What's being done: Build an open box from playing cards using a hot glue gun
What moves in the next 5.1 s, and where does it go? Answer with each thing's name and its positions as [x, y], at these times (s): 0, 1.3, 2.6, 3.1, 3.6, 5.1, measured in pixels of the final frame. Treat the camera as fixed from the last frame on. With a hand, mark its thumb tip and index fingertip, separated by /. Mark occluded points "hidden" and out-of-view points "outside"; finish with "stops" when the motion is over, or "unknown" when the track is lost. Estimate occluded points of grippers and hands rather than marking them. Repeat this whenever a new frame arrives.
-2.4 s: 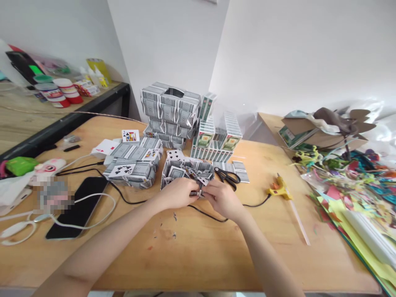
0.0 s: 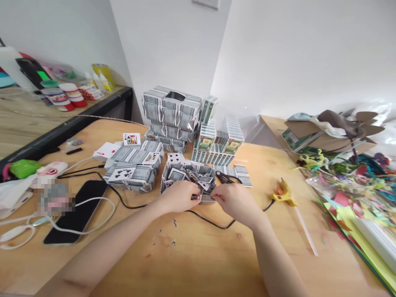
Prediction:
right hand: [220, 195]/[217, 202] [217, 196]/[214, 198] [216, 198]/[213, 198] [219, 199]/[217, 205] [212, 197]/[208, 203] [210, 200]/[203, 199]

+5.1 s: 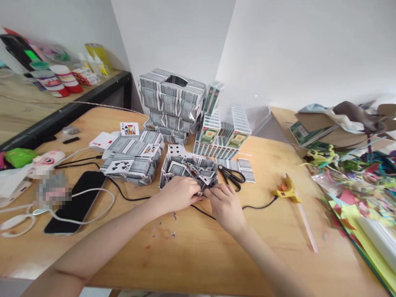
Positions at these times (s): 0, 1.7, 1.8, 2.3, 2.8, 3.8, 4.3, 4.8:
open box made of playing cards: [189, 174] [200, 182] [203, 173] [222, 165] [219, 166] [196, 143] [193, 147] [189, 148]
left hand: [200, 197]/[195, 197] [199, 181]/[205, 171] [198, 182]/[205, 169] [205, 174]/[208, 172] [208, 181]/[206, 180] [194, 174]/[212, 165] [193, 177]/[213, 168] [196, 178]/[213, 171]

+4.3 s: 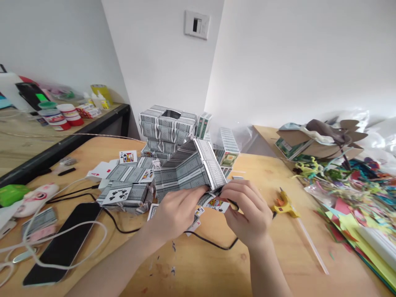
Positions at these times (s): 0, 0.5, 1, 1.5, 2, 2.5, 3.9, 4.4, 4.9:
open box made of playing cards: [189, 172] [186, 172] [188, 174] [187, 178] [186, 181] [184, 176] [191, 174] [191, 174] [193, 171]
left hand: [191, 199]/[208, 190] [194, 201]/[209, 192] [201, 208]/[212, 196] [200, 206]/[211, 201] [200, 204]/[209, 205] [195, 199]/[208, 195] [195, 199]/[210, 195] [197, 200]/[211, 197] [191, 198]/[208, 193]
right hand: [224, 197]/[218, 199] [225, 201]/[213, 198] [223, 203]/[220, 202] [221, 207]/[210, 205] [219, 205]/[210, 207] [220, 200]/[212, 202] [224, 201]/[217, 201] [224, 205]/[216, 205] [217, 200]/[218, 200]

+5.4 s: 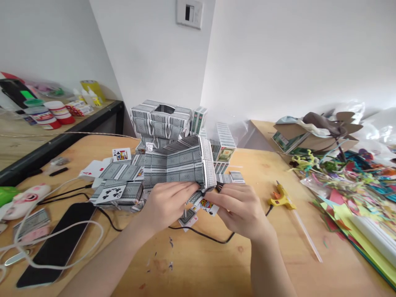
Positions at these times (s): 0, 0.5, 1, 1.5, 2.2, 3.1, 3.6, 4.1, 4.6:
open box made of playing cards: [179, 167] [173, 168] [178, 176] [181, 172] [178, 169] [175, 169] [178, 167] [177, 167] [182, 167]
left hand: [185, 194]/[199, 189] [186, 192]/[198, 188] [193, 192]/[203, 187] [193, 195]/[200, 194] [183, 194]/[195, 191] [180, 192]/[191, 189] [182, 193]/[194, 192] [185, 189]/[190, 190] [185, 194]/[195, 194]
right hand: [215, 201]/[204, 199] [214, 191]/[204, 191] [216, 191]/[205, 193] [212, 191]/[207, 191] [204, 194]/[202, 190] [202, 193]/[197, 190] [199, 196]/[196, 195] [202, 198]/[198, 188] [202, 197]/[202, 196]

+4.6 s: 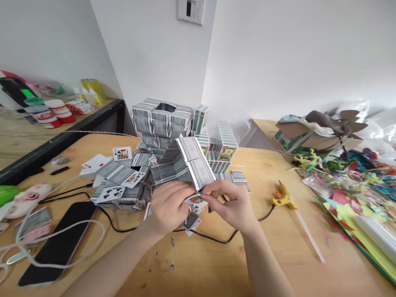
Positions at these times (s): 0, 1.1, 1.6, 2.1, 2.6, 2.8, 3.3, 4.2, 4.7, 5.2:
open box made of playing cards: [183, 167] [184, 185] [184, 185] [184, 183] [185, 185] [186, 185] [186, 186] [188, 177] [196, 175] [192, 175]
left hand: [186, 194]/[197, 193] [202, 208]/[205, 210] [198, 208]/[205, 207] [199, 206]/[207, 205] [203, 205]/[206, 206] [204, 206]/[206, 209] [203, 208]/[207, 209] [205, 203]/[212, 198] [203, 203]/[213, 203] [200, 206]/[211, 202]
right hand: [204, 197]/[204, 196] [213, 206]/[212, 209] [213, 208]/[211, 216] [214, 207]/[209, 209] [215, 205]/[212, 208] [215, 206]/[213, 207] [217, 207]/[213, 212] [227, 201]/[216, 200] [229, 207]/[221, 199] [228, 204]/[215, 197]

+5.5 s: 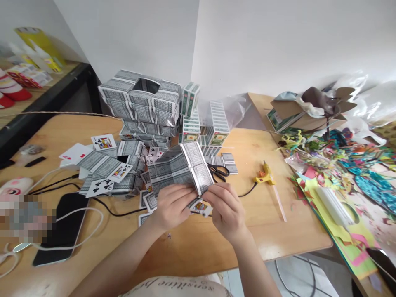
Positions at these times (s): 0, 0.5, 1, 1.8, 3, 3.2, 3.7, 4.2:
open box made of playing cards: [180, 172] [188, 170] [189, 174] [192, 177] [190, 187] [188, 186] [183, 179] [185, 194]
left hand: [190, 199]/[200, 196] [195, 192]/[201, 190] [191, 166]/[189, 173] [193, 167]/[201, 171] [184, 164]/[199, 164] [185, 163]/[199, 165] [210, 192]/[221, 185] [155, 193]/[158, 181]
right hand: [214, 200]/[201, 197] [211, 187]/[218, 174] [203, 178]/[207, 161] [206, 171]/[212, 158] [201, 172]/[218, 150] [200, 172]/[213, 152] [214, 180]/[209, 171] [209, 183]/[203, 185]

